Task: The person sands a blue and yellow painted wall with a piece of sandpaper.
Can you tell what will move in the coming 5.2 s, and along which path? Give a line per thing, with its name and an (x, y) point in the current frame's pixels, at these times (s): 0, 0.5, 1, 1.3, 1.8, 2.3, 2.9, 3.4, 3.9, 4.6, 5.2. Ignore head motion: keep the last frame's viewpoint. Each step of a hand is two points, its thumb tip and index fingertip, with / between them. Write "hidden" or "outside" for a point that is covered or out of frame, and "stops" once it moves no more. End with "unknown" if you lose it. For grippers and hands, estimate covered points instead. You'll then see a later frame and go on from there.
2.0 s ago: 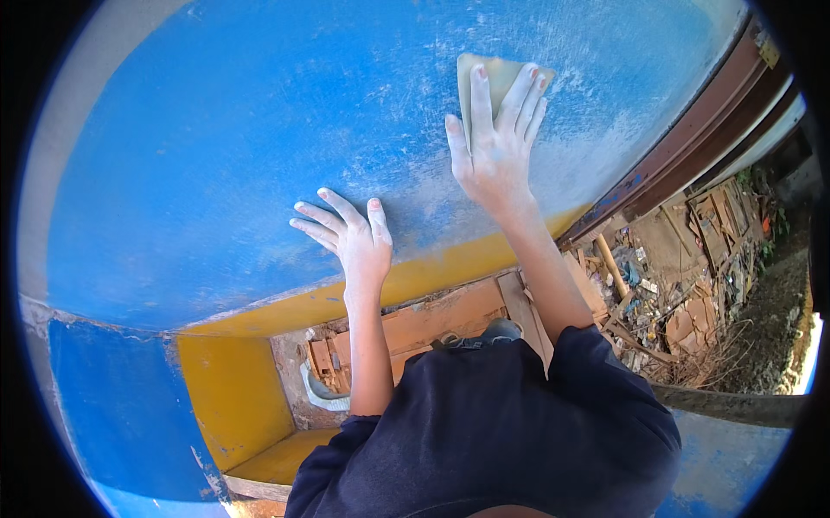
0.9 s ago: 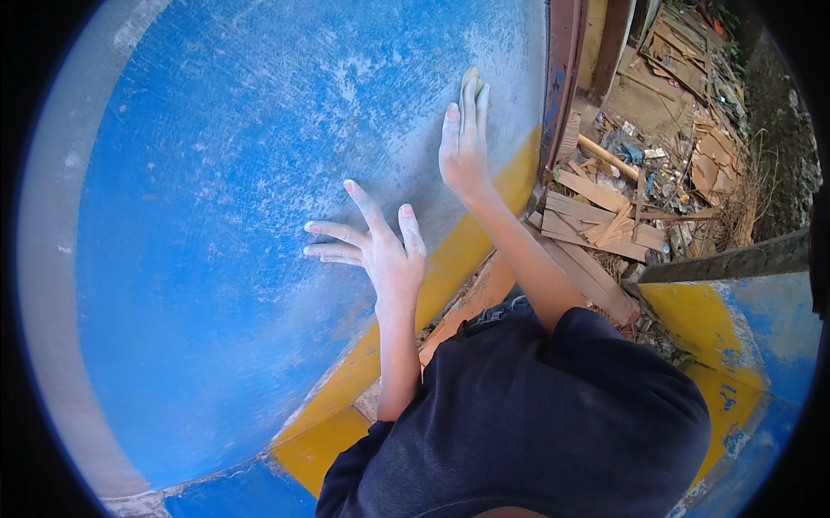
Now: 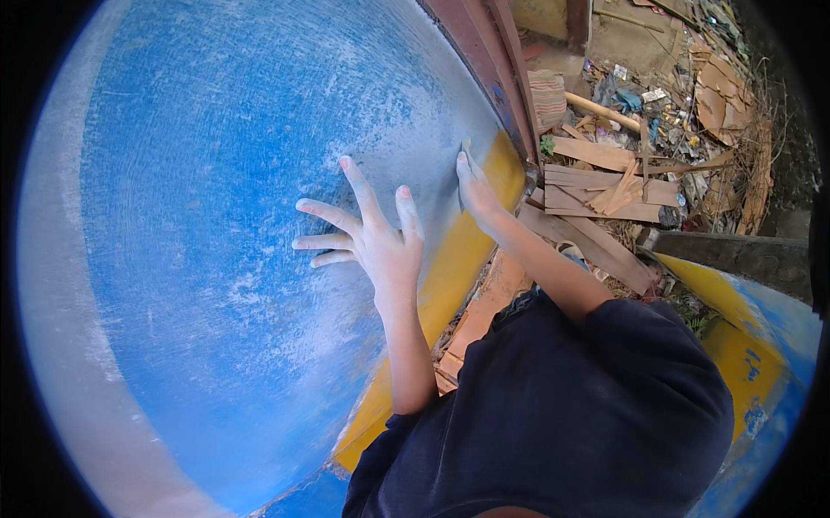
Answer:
folded beige sandpaper sheet: (466, 161) (472, 144) (465, 120) (413, 80) (355, 47) (394, 52) (430, 83) (418, 91) (294, 37) hidden hidden
left hand: (406, 190)/(351, 163) (395, 185)/(343, 171) (396, 183)/(344, 173) (395, 179)/(353, 170) (401, 182)/(365, 172) (396, 190)/(354, 180) unknown
right hand: (466, 153)/(467, 145) (465, 139)/(468, 133) (454, 141)/(458, 108) (411, 124)/(398, 79) (365, 98)/(336, 47) (379, 107)/(384, 45) (405, 124)/(421, 72) (402, 138)/(411, 81) (297, 95)/(264, 22) unknown

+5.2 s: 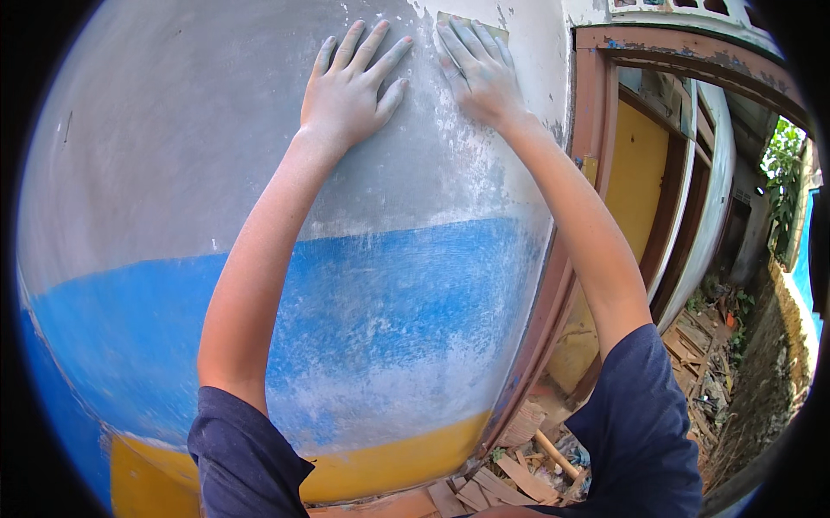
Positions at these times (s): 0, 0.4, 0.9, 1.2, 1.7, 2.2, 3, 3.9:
folded beige sandpaper sheet: (471, 41) (471, 45) (454, 58) (466, 54) (471, 88) (472, 77) (471, 76) (467, 103)
left hand: (399, 79)/(410, 39) (388, 110)/(398, 69) (383, 118)/(391, 76) unknown
right hand: (452, 54)/(450, 22) (438, 64)/(439, 31) (427, 71)/(438, 30) (438, 73)/(448, 36) (447, 102)/(445, 63) (449, 92)/(448, 54) (444, 90)/(447, 52) (447, 106)/(454, 68)

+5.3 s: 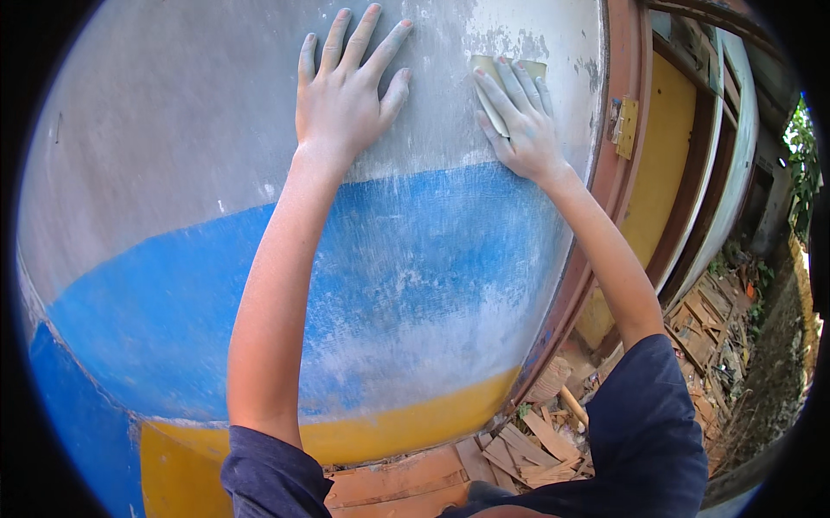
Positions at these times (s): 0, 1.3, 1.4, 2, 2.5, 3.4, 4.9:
folded beige sandpaper sheet: (507, 88) (496, 143) (482, 166) (455, 197) (510, 145) (485, 222) (515, 198)
right hand: (488, 104)/(490, 62) (479, 171)/(472, 135) (477, 178)/(467, 143) (466, 198)/(451, 164) (479, 181)/(482, 143) (486, 227)/(479, 194) (487, 237)/(495, 199)

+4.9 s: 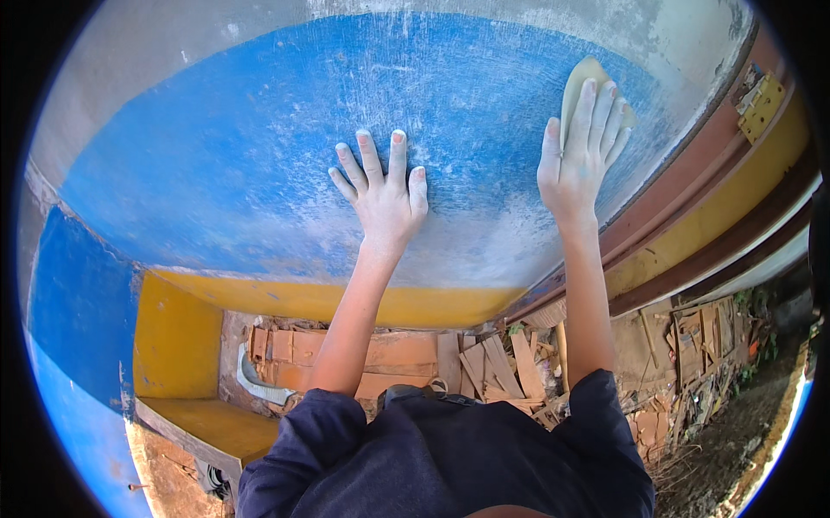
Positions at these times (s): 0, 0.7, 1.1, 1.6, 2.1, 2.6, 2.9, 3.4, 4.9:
folded beige sandpaper sheet: (593, 104) (466, 158) (447, 122) (338, 184) (374, 215) (417, 234) (450, 170) (526, 196) (536, 237)
left hand: (421, 168)/(401, 130) (409, 242)/(383, 218) (343, 246)/(323, 217) (303, 230)/(276, 192) (321, 242)/(284, 196) (333, 244)/(294, 197) (350, 239)/(302, 197) (429, 240)/(374, 201) (461, 265)/(434, 222)
right hand: (540, 136)/(566, 93) (446, 184)/(462, 135) (408, 167)/(429, 113) (322, 209)/(333, 166) (371, 221)/(391, 190) (406, 241)/(428, 215) (409, 198)/(435, 164) (493, 206)/(527, 184) (503, 234)/(536, 211)

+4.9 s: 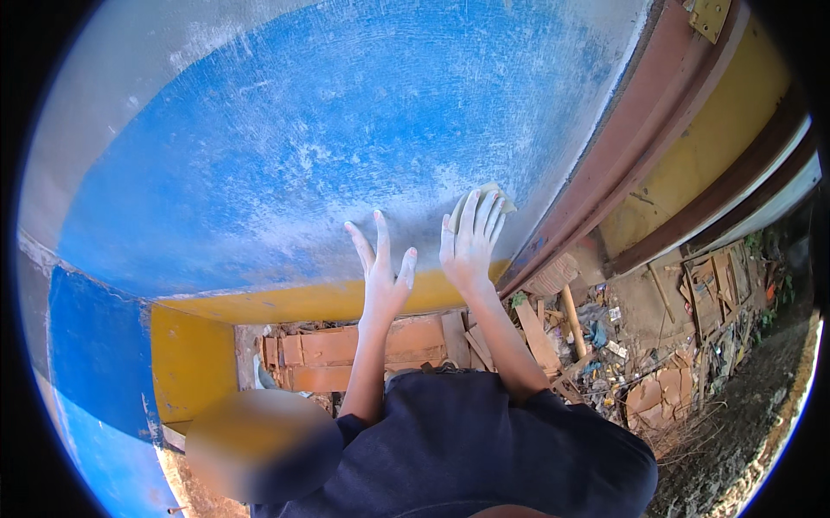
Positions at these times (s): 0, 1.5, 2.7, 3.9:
folded beige sandpaper sheet: (481, 208) (413, 200) (407, 246) (480, 263)
left hand: (409, 252)/(372, 214) (337, 244)/(276, 211) (372, 229)/(342, 179) unknown
right hand: (445, 212)/(475, 181) (372, 213)/(406, 185) (395, 243)/(429, 236) (464, 245)/(467, 254)

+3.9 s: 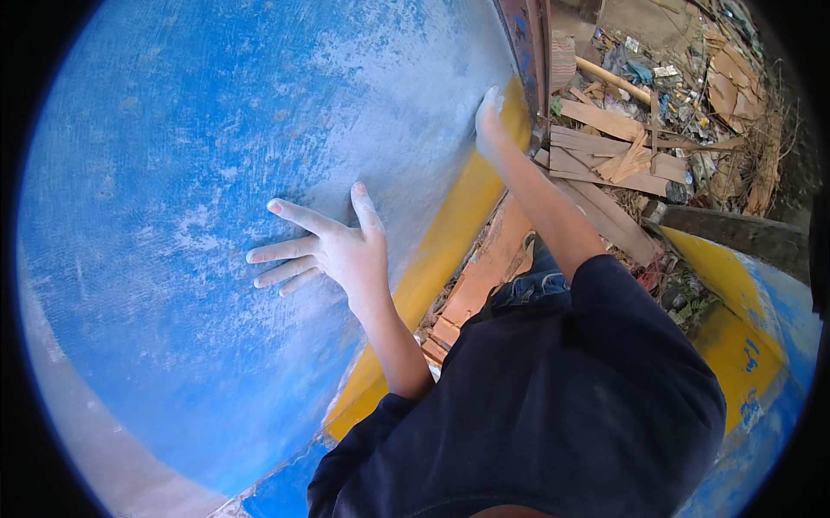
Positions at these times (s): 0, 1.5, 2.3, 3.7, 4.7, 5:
folded beige sandpaper sheet: (493, 104) (406, 101) outside (141, 141) (228, 272) (298, 238)
right hand: (461, 105)/(474, 111) (383, 132)/(386, 83) (324, 28)/outside (198, 133)/(138, 172) (202, 205)/(176, 248) (246, 190)/(215, 221)

